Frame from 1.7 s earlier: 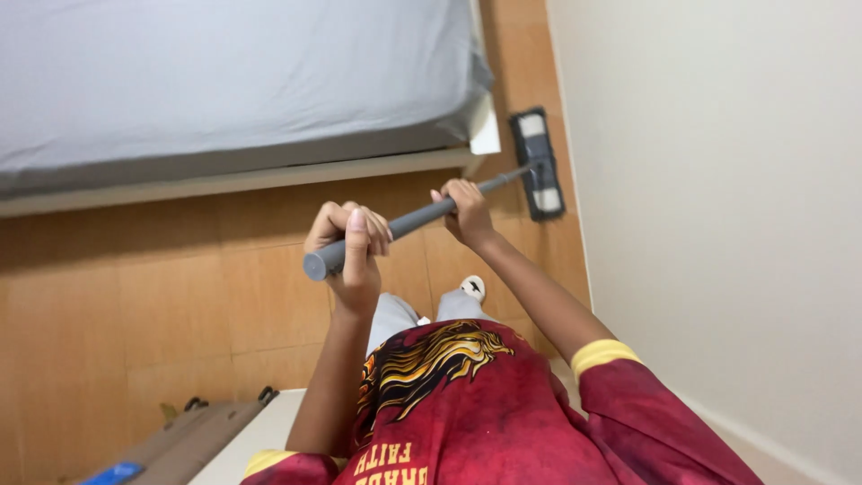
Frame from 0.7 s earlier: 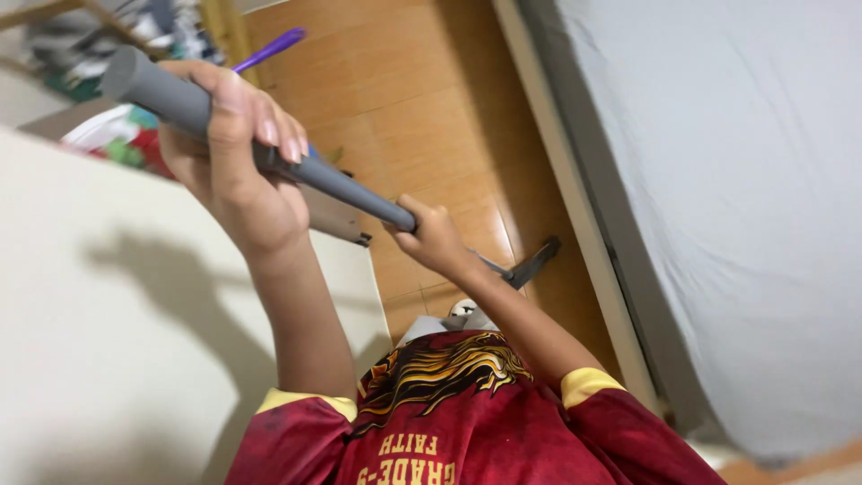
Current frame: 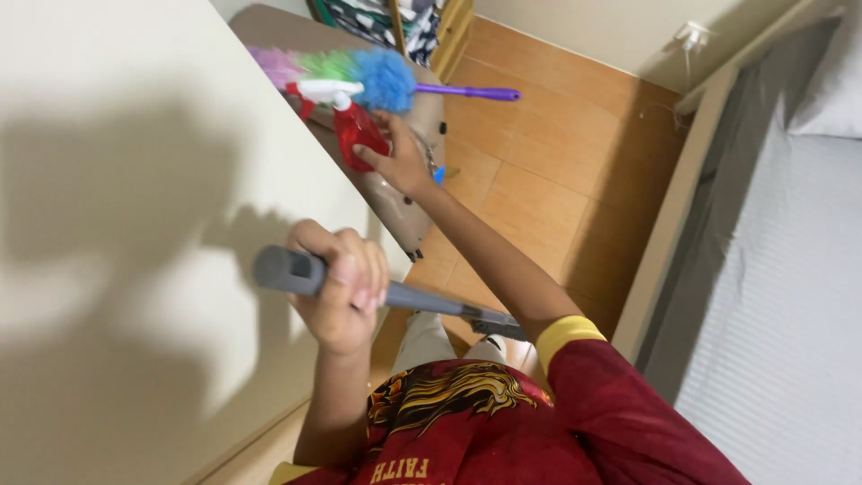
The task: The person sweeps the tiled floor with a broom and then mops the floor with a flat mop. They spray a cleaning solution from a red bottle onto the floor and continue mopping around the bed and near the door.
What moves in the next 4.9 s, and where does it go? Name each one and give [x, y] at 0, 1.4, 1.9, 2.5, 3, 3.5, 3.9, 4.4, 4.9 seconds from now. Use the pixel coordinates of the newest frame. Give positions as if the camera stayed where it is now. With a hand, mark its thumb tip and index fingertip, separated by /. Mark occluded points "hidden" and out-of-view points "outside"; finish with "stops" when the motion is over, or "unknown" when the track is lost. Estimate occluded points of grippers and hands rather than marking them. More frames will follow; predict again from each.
grey flat mop: [438, 304] [531, 408] [531, 408] [549, 392] outside outside outside outside outside
red spray bottle: [356, 131] [602, 391] [624, 420] outside outside outside outside outside outside
left hand: [346, 257]/[342, 268] [656, 411]/[663, 308] [658, 454]/[738, 440] outside outside outside outside outside outside
right hand: [359, 149]/[368, 114] [622, 379]/[665, 349] [641, 420]/[694, 436] [506, 346]/[515, 351] outside outside outside outside outside

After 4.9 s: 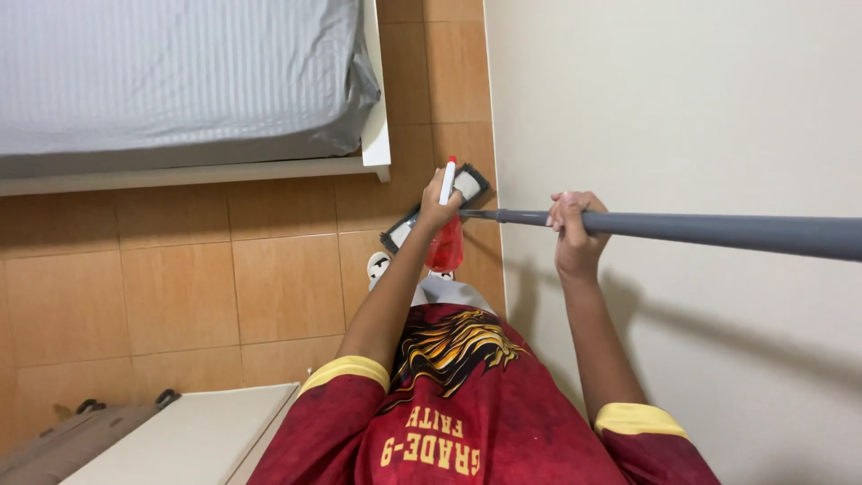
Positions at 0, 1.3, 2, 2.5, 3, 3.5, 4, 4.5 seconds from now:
grey flat mop: [523, 217] [539, 220] [517, 220] [487, 220] [482, 210] [449, 199] [446, 231] [448, 236]
red spray bottle: [446, 237] [444, 256] [444, 266] [443, 239] [416, 254] [464, 232] [433, 305] [410, 387]
left hand: [455, 190]/[455, 168] [463, 203]/[456, 195] [460, 213]/[460, 208] [459, 191]/[456, 176] [452, 196]/[450, 189] [455, 215]/[425, 178] [446, 242]/[438, 231] [454, 317]/[446, 306]
right hand: [569, 193]/[568, 217] [666, 165]/[680, 173] unknown

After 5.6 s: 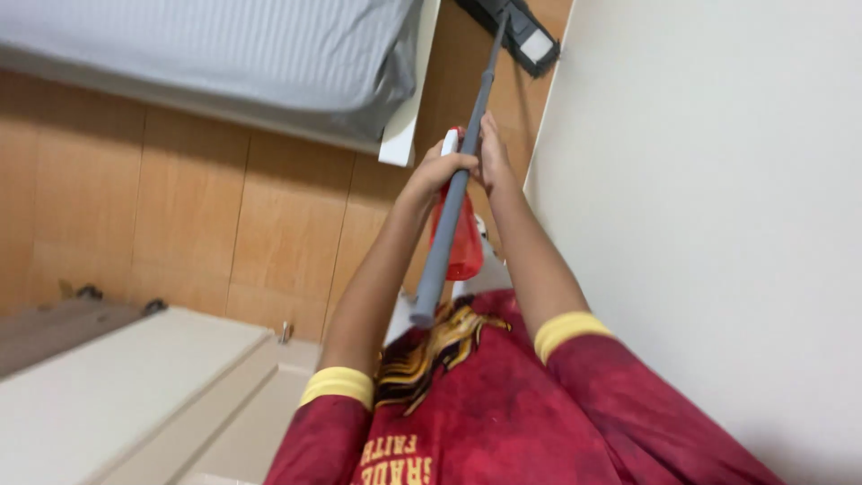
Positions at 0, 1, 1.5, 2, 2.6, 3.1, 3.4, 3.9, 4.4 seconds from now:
grey flat mop: [481, 102] [409, 206] [456, 132] outside outside outside outside outside outside
red spray bottle: [458, 226] [274, 349] [355, 316] [460, 109] outside outside outside outside outside
left hand: [475, 173]/[475, 150] [337, 315]/[349, 269] [409, 276]/[399, 230] [487, 62]/[476, 38] outside outside outside outside outside
right hand: [485, 122]/[478, 119] [381, 220]/[399, 213] [434, 165]/[453, 155] [479, 24]/[500, 23] outside outside outside outside outside

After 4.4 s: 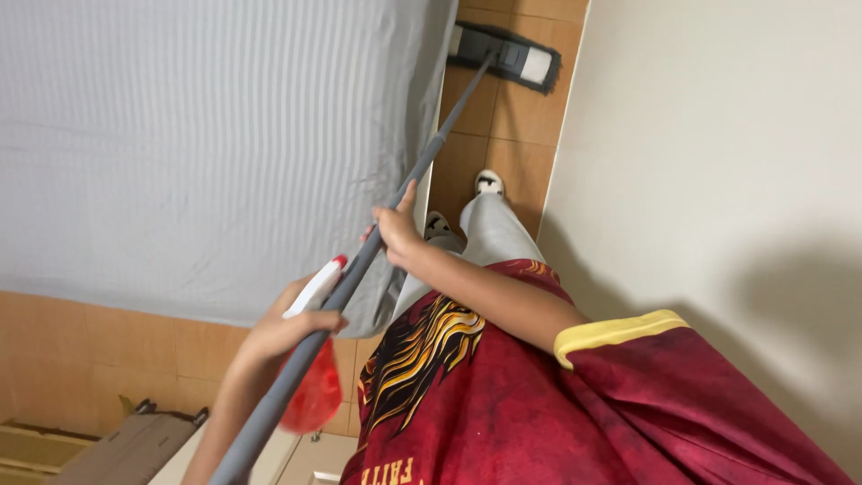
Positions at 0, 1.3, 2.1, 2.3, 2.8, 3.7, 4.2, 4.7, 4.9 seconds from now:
grey flat mop: [423, 163] [423, 303] [446, 405] [448, 407] [453, 403] [441, 378] [450, 288] [443, 294] [435, 286]
red spray bottle: [310, 370] [303, 466] [465, 325] [466, 329] [477, 329] [464, 333] [399, 332] [351, 442] [342, 461]
left hand: [344, 313]/[354, 270] [363, 427]/[359, 395] [487, 280]/[488, 271] [485, 281]/[482, 274] [504, 286]/[505, 274] [498, 289]/[503, 269] [421, 287]/[411, 268] [406, 412]/[394, 392] [379, 442]/[376, 385]
right hand: [378, 208]/[416, 181] [366, 346]/[378, 354] [408, 447]/[422, 443] [412, 448]/[421, 443] [416, 447]/[408, 432] [412, 413]/[422, 410] [407, 325]/[426, 327] [416, 273]/[420, 286] [410, 258]/[412, 271]

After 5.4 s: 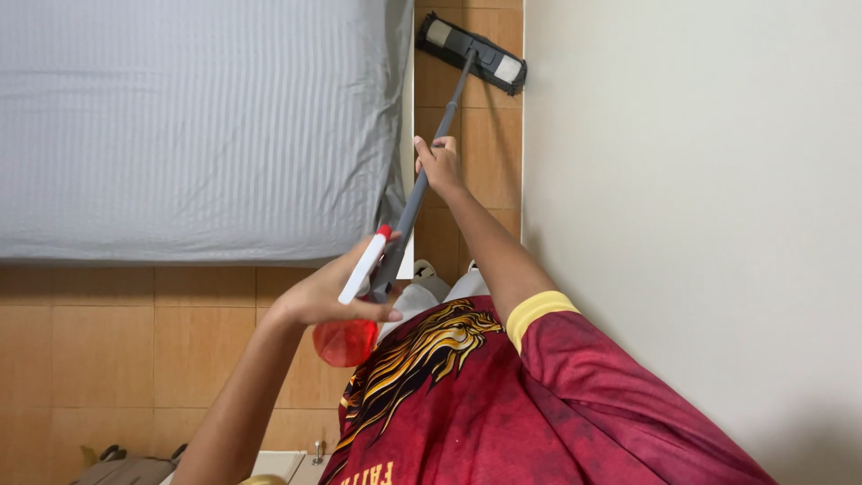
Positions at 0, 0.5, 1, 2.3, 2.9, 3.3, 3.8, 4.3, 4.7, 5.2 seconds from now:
grey flat mop: [443, 127] [460, 116] [497, 20] [426, 186] [460, 59] outside [457, 86] [430, 232] [445, 208] [412, 183]
red spray bottle: [347, 323] [394, 299] [448, 159] [228, 395] [401, 228] [439, 144] [376, 272] outside [349, 439] [296, 365]
left hand: [399, 311]/[403, 238] [439, 267]/[431, 213] [500, 134]/[482, 90] [297, 453]/[315, 377] [457, 214]/[441, 172] [500, 123]/[482, 83] [431, 252]/[423, 210] outside/[306, 428] [373, 415]/[366, 360] [346, 353]/[346, 292]
right hand: [417, 139]/[420, 170] [437, 151]/[461, 139] [486, 71]/[493, 64] [391, 217]/[404, 211] [443, 107]/[449, 103] [471, 64]/[472, 53] [442, 116]/[432, 134] [393, 259]/[393, 279] [419, 228]/[418, 242] [411, 187]/[408, 200]

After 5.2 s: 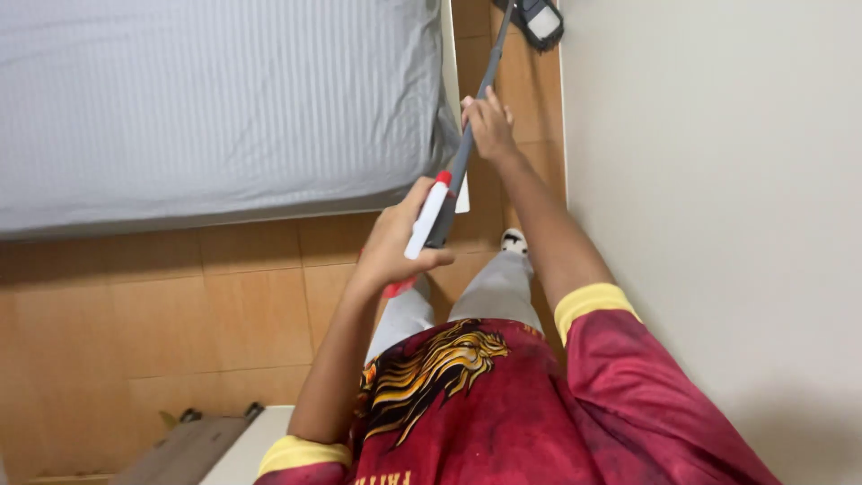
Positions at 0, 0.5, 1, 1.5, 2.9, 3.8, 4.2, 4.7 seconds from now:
grey flat mop: [489, 75] [420, 239] [423, 348] [350, 374] [272, 381] [280, 321] [290, 281] [413, 275]
red spray bottle: [404, 267] [167, 434] outside [1, 449] [280, 306] [163, 271] [87, 256] [175, 299]
left hand: [453, 250]/[445, 188] [205, 467]/[242, 407] outside outside/[91, 455] [332, 317]/[345, 311] [209, 292]/[228, 287] [161, 296]/[164, 281] [221, 307]/[272, 284]
right hand: [472, 96]/[467, 114] [376, 238]/[375, 266] [381, 322]/[378, 343] [316, 324]/[305, 343] [232, 355]/[215, 362] [257, 295]/[254, 296] [295, 250]/[291, 255] [399, 244]/[397, 250]

